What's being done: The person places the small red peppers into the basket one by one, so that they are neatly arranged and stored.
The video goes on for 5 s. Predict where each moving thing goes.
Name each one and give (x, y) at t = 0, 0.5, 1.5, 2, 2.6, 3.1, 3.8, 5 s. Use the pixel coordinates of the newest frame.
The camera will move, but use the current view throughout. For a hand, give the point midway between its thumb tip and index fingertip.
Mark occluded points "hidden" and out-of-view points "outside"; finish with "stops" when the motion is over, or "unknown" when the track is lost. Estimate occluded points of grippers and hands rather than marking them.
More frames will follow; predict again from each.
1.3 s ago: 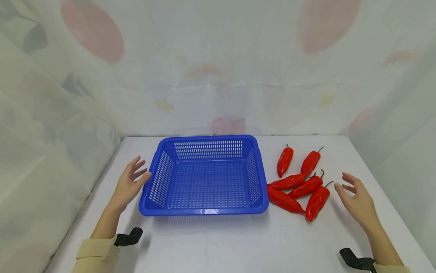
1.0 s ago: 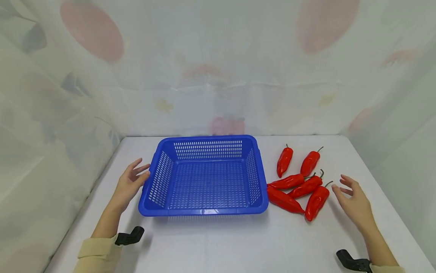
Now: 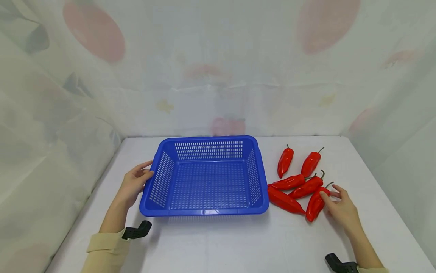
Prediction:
red pepper: (316, 204) (316, 204) (318, 203) (324, 198) (313, 186) (300, 178) (290, 160) (253, 155)
right hand: (325, 191) (319, 193) (320, 189) (325, 183) (313, 172) (299, 164) (287, 145) (247, 141)

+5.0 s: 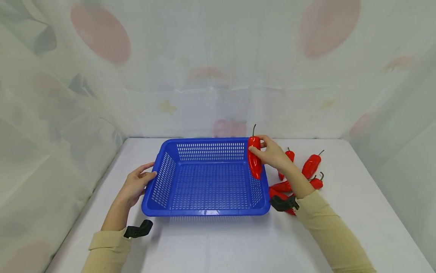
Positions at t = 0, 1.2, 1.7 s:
red pepper: (254, 157) (220, 165) (208, 170)
right hand: (248, 143) (214, 153) (202, 159)

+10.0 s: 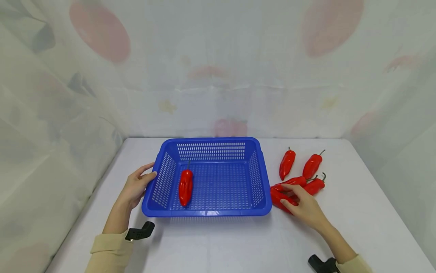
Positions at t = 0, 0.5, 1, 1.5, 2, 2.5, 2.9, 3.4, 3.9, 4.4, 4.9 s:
red pepper: (284, 201) (284, 200) (284, 200) (284, 200) (285, 200) (287, 195) (290, 189) (292, 181) (290, 173) (284, 166) (275, 158)
right hand: (278, 195) (275, 199) (275, 199) (275, 199) (276, 198) (278, 194) (282, 189) (285, 179) (285, 169) (279, 158) (269, 148)

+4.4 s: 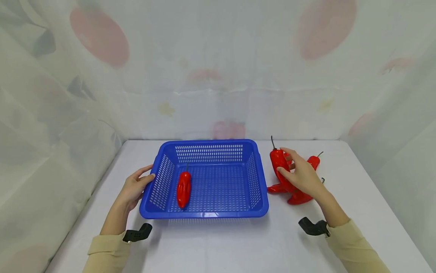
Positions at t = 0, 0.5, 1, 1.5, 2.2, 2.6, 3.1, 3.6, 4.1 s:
red pepper: (281, 168) (272, 160) (263, 159) (253, 157) (237, 157) (228, 160) (218, 163) (212, 168) (207, 172)
right hand: (276, 160) (267, 150) (257, 148) (247, 145) (231, 146) (223, 148) (213, 154) (206, 157) (202, 162)

